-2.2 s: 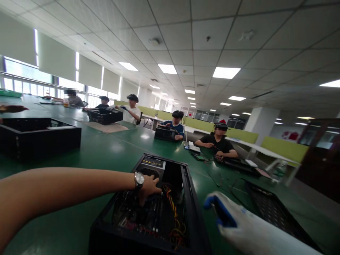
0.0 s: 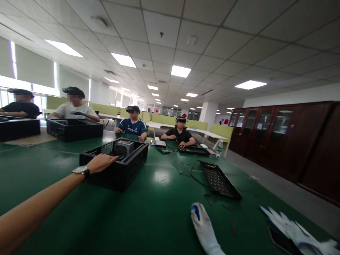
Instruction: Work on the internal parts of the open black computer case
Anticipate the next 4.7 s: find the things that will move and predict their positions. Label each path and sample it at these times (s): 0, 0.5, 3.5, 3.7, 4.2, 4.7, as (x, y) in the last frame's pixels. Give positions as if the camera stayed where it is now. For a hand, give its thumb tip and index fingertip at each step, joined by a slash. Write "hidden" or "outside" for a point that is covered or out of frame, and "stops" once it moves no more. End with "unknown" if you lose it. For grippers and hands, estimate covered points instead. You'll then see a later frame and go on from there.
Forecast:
black computer case with grey power supply: (115, 164) outside outside stops
black computer case with slotted back: (74, 130) (74, 130) (74, 130) (74, 130) (109, 168) (102, 205)
left hand: (112, 160)/(118, 159) outside/(97, 225) outside (93, 246)/(107, 228) (106, 157)/(103, 152) (105, 191)/(98, 189)
right hand: (186, 214)/(184, 205) (191, 221)/(183, 215) (187, 174)/(190, 178) (186, 176)/(188, 175) (182, 177)/(185, 174) (185, 190)/(186, 186)

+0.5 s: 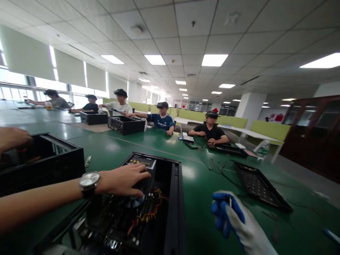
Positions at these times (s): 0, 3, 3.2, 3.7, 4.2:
black computer case with grey power supply: (133, 212) (44, 168) stops
black computer case with slotted back: (126, 125) (126, 125) (126, 125) (149, 155) (149, 177)
left hand: (141, 206)/(149, 189) (128, 224)/(136, 219) (145, 203)/(153, 195) (147, 145)/(145, 142) (152, 168)/(146, 167)
right hand: (225, 205)/(216, 202) (219, 172)/(221, 176) (217, 173)/(219, 173) (213, 173)/(216, 172) (217, 185)/(216, 182)

